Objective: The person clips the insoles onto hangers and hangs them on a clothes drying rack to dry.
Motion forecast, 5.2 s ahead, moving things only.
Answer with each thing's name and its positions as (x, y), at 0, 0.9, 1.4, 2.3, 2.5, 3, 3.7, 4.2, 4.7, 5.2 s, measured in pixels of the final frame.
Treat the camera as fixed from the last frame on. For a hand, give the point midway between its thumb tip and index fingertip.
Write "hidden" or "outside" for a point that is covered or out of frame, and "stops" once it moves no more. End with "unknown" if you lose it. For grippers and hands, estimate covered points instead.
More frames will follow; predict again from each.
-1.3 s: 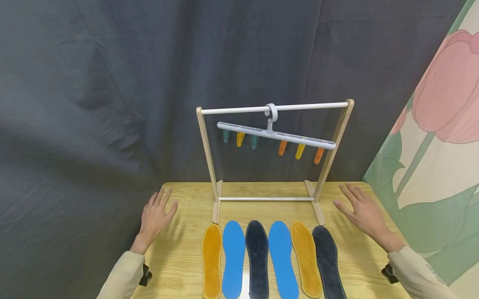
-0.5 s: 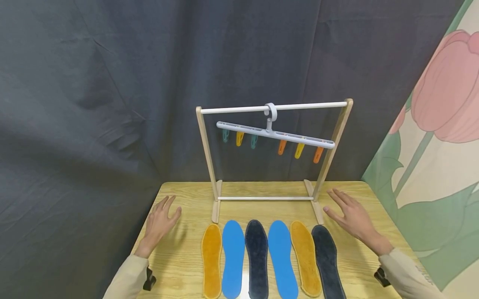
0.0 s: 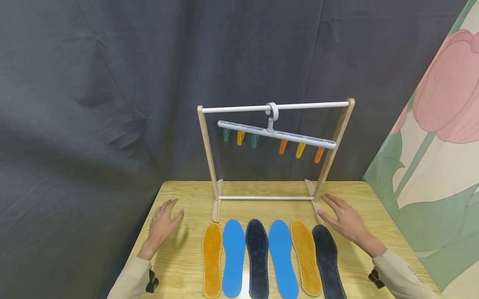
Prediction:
left hand: (186, 205) (192, 211) (194, 215) (199, 223) (201, 225) (205, 233) (209, 238) stops
right hand: (326, 205) (312, 213) (305, 217) (296, 222) (295, 223) (298, 215) (294, 210) (287, 214) (282, 218) (278, 223)

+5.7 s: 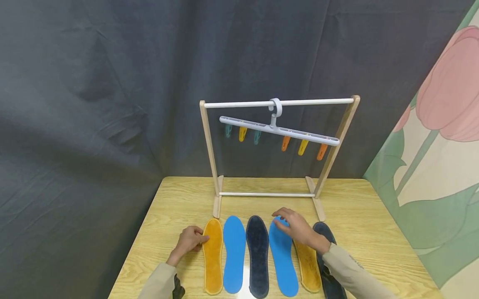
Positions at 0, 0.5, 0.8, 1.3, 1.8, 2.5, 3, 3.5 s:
yellow fleece insole: (213, 255) (213, 254) (211, 252) (208, 248) (209, 243) (213, 234) (214, 232) (215, 231)
left hand: (211, 239) (212, 236) (210, 233) (210, 227) (212, 221) (216, 214) stops
right hand: (278, 219) (277, 216) (276, 211) (274, 201) (260, 185) (239, 153) (235, 139) (237, 134)

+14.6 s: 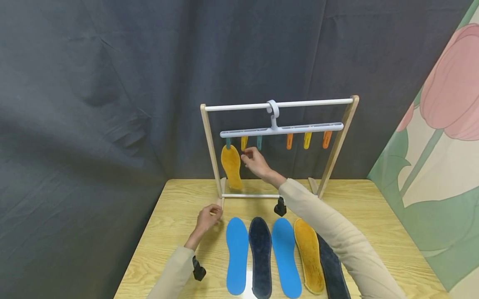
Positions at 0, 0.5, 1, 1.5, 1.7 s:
left hand: (227, 211) (226, 214) (226, 216) (229, 221) (230, 222)
right hand: (249, 153) (249, 151) (249, 148) (251, 145) (251, 144)

